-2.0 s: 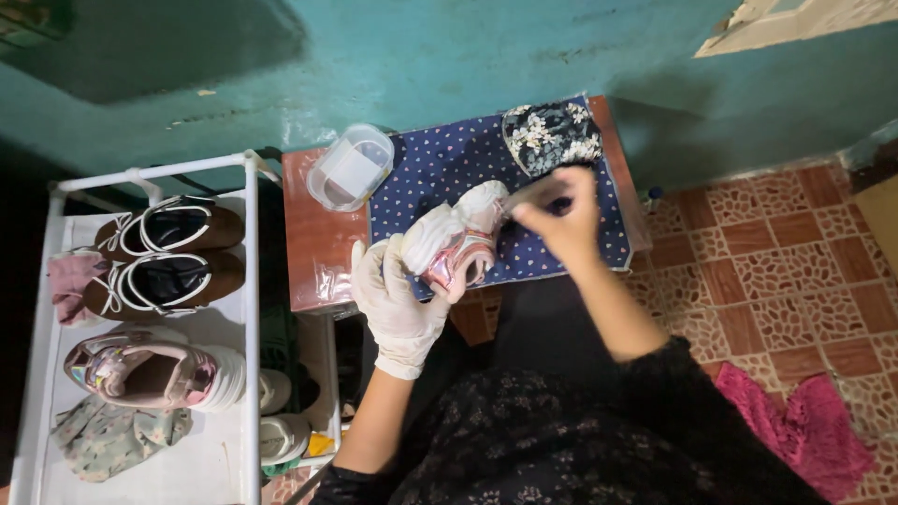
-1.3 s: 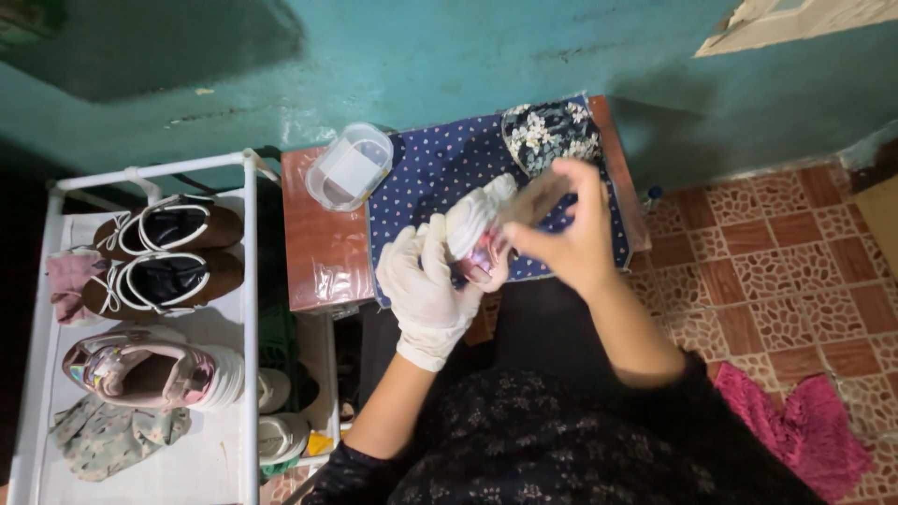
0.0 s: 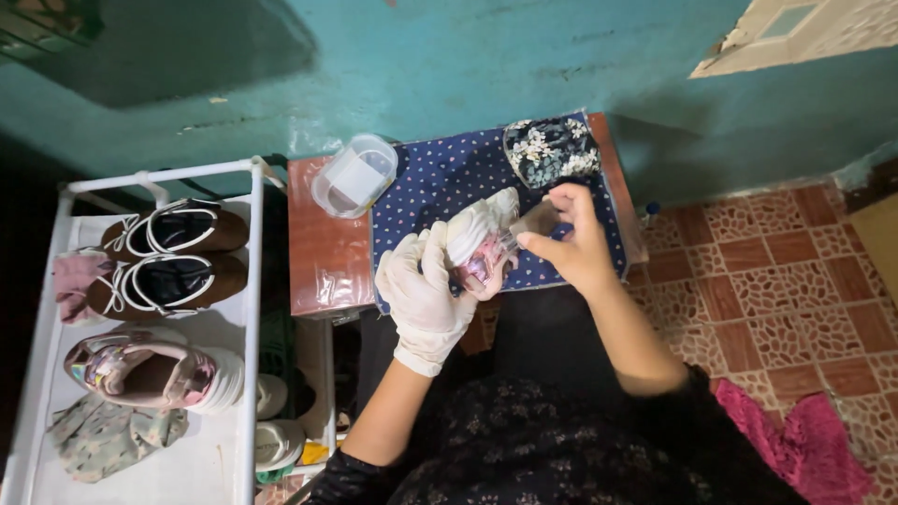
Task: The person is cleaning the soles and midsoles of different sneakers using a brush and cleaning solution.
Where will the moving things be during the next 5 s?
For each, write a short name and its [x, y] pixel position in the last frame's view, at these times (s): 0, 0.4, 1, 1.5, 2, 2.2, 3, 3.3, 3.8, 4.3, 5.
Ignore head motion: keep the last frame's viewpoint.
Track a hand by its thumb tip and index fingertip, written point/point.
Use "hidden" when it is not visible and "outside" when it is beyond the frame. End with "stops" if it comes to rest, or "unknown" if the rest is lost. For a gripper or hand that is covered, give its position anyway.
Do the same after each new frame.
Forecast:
pink and white sneaker: [481, 245] [481, 242] [479, 241] [479, 241] [477, 249] [480, 250] [454, 247] [460, 244] [454, 244] stops
wooden shoe brush: [532, 224] [531, 229] [532, 228] [518, 224] [521, 215] [532, 206] [520, 199] [531, 199] [524, 198] [527, 200] [510, 217]
left hand: [463, 275]/[437, 225] [468, 271]/[436, 220] [477, 264]/[432, 224] [466, 273]/[438, 226] [463, 274]/[437, 231] [466, 275]/[438, 233] [455, 281]/[400, 254] [458, 278]/[405, 246] [452, 281]/[397, 256] [465, 277]/[406, 252] [460, 270]/[400, 248]
right hand: [520, 247]/[553, 198] [516, 255]/[553, 202] [518, 251]/[555, 202] [507, 243]/[543, 189] [507, 226]/[542, 179] [514, 225]/[548, 180] [496, 214]/[535, 176] [507, 214]/[543, 176] [497, 213]/[520, 186] [508, 211]/[529, 191] [495, 230]/[536, 189]

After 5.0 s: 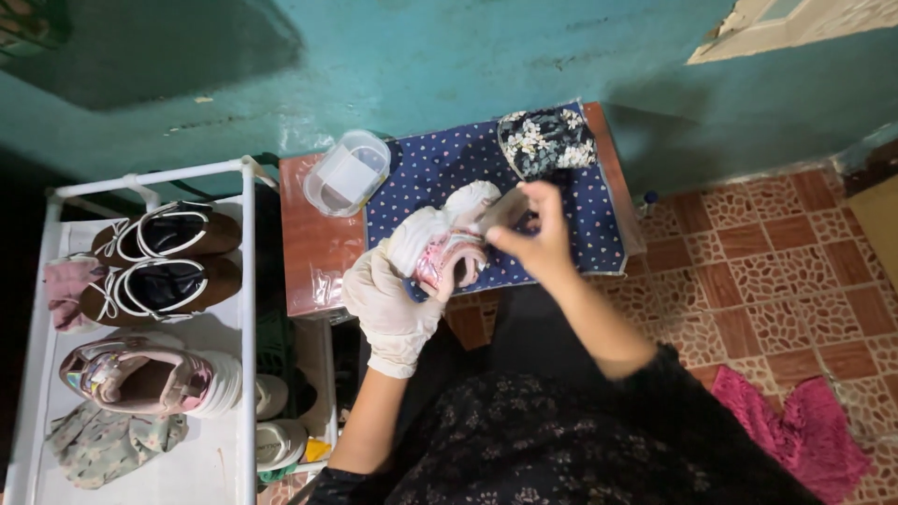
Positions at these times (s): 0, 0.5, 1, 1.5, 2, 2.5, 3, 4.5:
wooden shoe brush: [504, 212] [504, 229] [518, 206] [523, 196] [526, 190] [525, 193] [529, 197] [502, 217]
left hand: [453, 269]/[392, 248] [449, 267]/[389, 249] [454, 274]/[397, 251] [448, 279]/[392, 254] [448, 273]/[389, 255] [435, 273]/[377, 259] [431, 272]/[376, 261] [426, 266]/[382, 258]
right hand: [489, 225]/[530, 182] [490, 247]/[531, 208] [499, 218]/[553, 179] [498, 212]/[543, 172] [499, 198]/[536, 168] [499, 206]/[540, 174] [505, 212]/[548, 175] [481, 238]/[522, 191]

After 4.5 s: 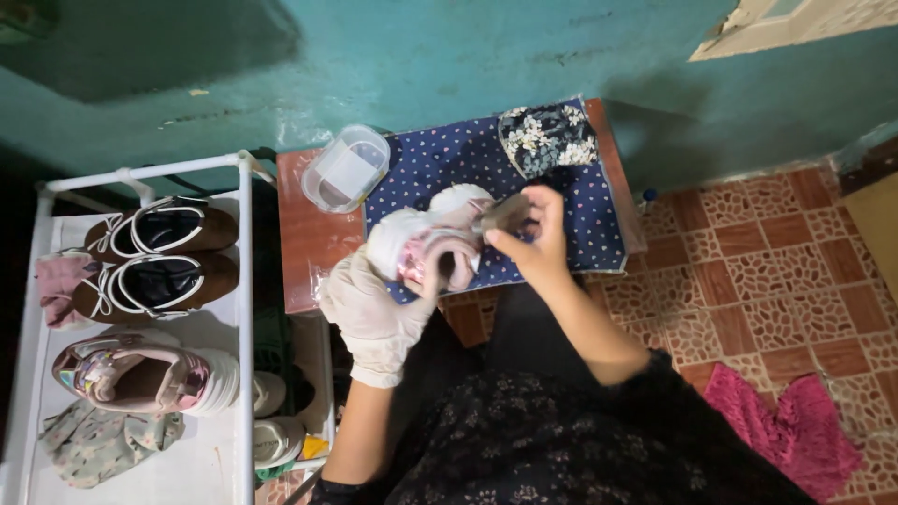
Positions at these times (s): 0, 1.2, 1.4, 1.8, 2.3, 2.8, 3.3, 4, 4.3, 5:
pink and white sneaker: [432, 240] [455, 248] [458, 250] [460, 247] [464, 240] [452, 245] [453, 243] [462, 249] [462, 260] [470, 241]
wooden shoe brush: [505, 216] [499, 230] [490, 233] [506, 222] [523, 221] [521, 215] [516, 217] [530, 209] [523, 209] [520, 224]
left hand: [429, 266]/[384, 258] [484, 288]/[406, 219] [480, 289]/[407, 225] [489, 282]/[408, 220] [491, 277]/[419, 220] [476, 284]/[400, 238] [463, 284]/[397, 211] [462, 280]/[412, 210] [460, 294]/[415, 219] [493, 281]/[420, 206]
right hand: [484, 238]/[526, 191] [484, 258]/[531, 185] [481, 261]/[520, 193] [495, 248]/[533, 186] [513, 235]/[538, 181] [502, 226]/[528, 188] [501, 232]/[535, 183] [506, 225]/[547, 177] [508, 227]/[551, 176] [504, 240]/[548, 181]

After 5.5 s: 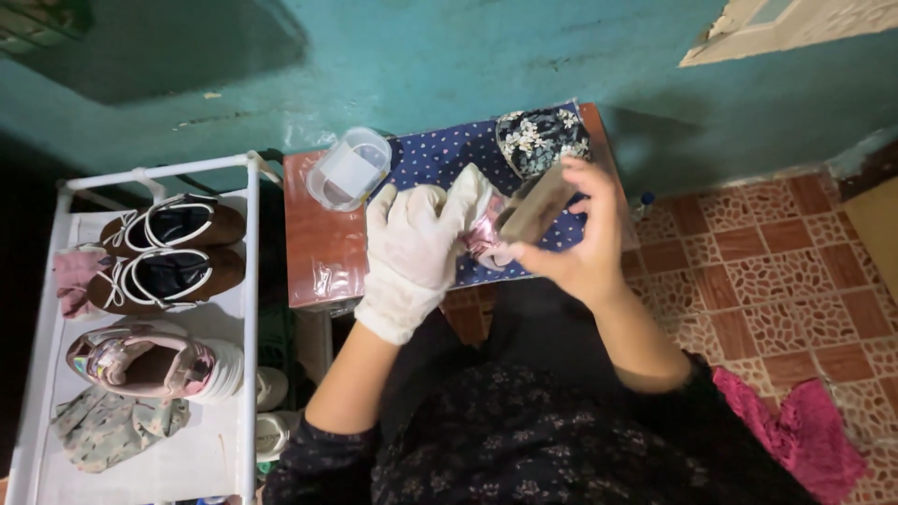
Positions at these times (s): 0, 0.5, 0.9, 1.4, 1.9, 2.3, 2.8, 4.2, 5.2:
pink and white sneaker: [481, 219] [496, 205] [500, 209] [502, 208] [503, 207] [520, 214] [518, 215] [495, 214] [491, 215]
wooden shoe brush: [536, 206] [544, 192] [540, 202] [531, 218] [530, 234] [570, 205] [578, 196] [567, 194] [542, 206]
left hand: [468, 258]/[469, 192] [485, 230]/[493, 186] [487, 236]/[505, 178] [494, 237]/[514, 169] [497, 239]/[513, 165] [505, 246]/[525, 170] [497, 250]/[514, 169] [471, 245]/[480, 166] [470, 249]/[480, 177]
right hand: [507, 247]/[566, 171] [515, 239]/[563, 156] [523, 248]/[560, 160] [513, 242]/[547, 165] [513, 264]/[542, 180] [541, 270]/[561, 172] [548, 258]/[584, 164] [540, 250]/[579, 173] [520, 245]/[557, 191]

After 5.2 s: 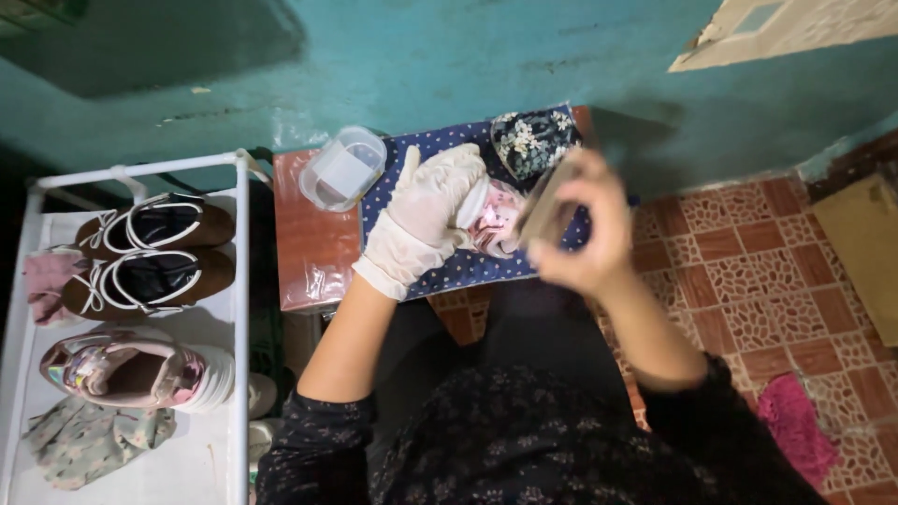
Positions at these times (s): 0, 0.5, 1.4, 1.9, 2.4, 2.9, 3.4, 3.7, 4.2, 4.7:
pink and white sneaker: [490, 215] [492, 214] [469, 210] [482, 215] [480, 228] [472, 229] [456, 204] [459, 208] [476, 209] [480, 206]
wooden shoe brush: [546, 205] [535, 221] [530, 212] [561, 187] [553, 186] [539, 195] [504, 234] [506, 224] [523, 211] [525, 209]
left hand: [468, 249]/[479, 176] [474, 246]/[484, 163] [448, 239]/[458, 162] [460, 242]/[470, 166] [457, 257]/[482, 195] [451, 260]/[480, 193] [447, 239]/[452, 165] [448, 244]/[454, 166] [453, 238]/[465, 162] [455, 240]/[466, 163]
right hand: [523, 244]/[561, 191] [517, 264]/[562, 197] [511, 264]/[563, 176] [526, 242]/[580, 144] [538, 232]/[581, 145] [528, 244]/[570, 157] [485, 259]/[540, 203] [484, 255]/[521, 202] [494, 245]/[529, 183] [496, 240]/[542, 182]

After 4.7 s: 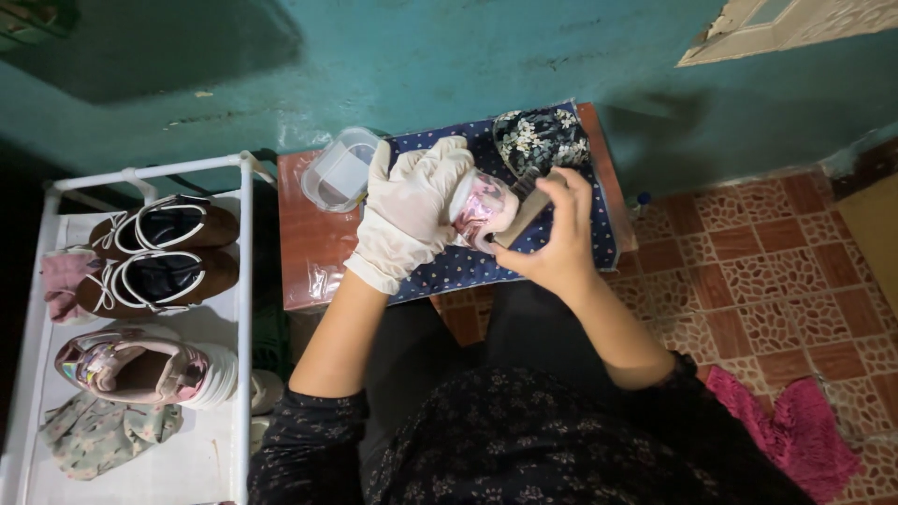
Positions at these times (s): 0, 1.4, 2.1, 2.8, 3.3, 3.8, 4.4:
pink and white sneaker: [480, 208] [475, 211] [474, 211] [487, 205] [490, 209] [499, 207] [501, 196]
wooden shoe brush: [523, 212] [521, 197] [507, 235] [536, 203] [539, 210] [552, 203] [552, 186]
left hand: [455, 242]/[466, 164] [460, 218]/[462, 168] [468, 198]/[468, 175] [461, 228]/[477, 177] [471, 232]/[478, 175] [467, 209]/[481, 175] [466, 205]/[476, 172]
right hand: [495, 242]/[540, 184] [487, 242]/[530, 180] [491, 267]/[523, 206] [519, 244]/[557, 158] [524, 241]/[564, 153] [529, 238]/[565, 157] [526, 208]/[575, 138]

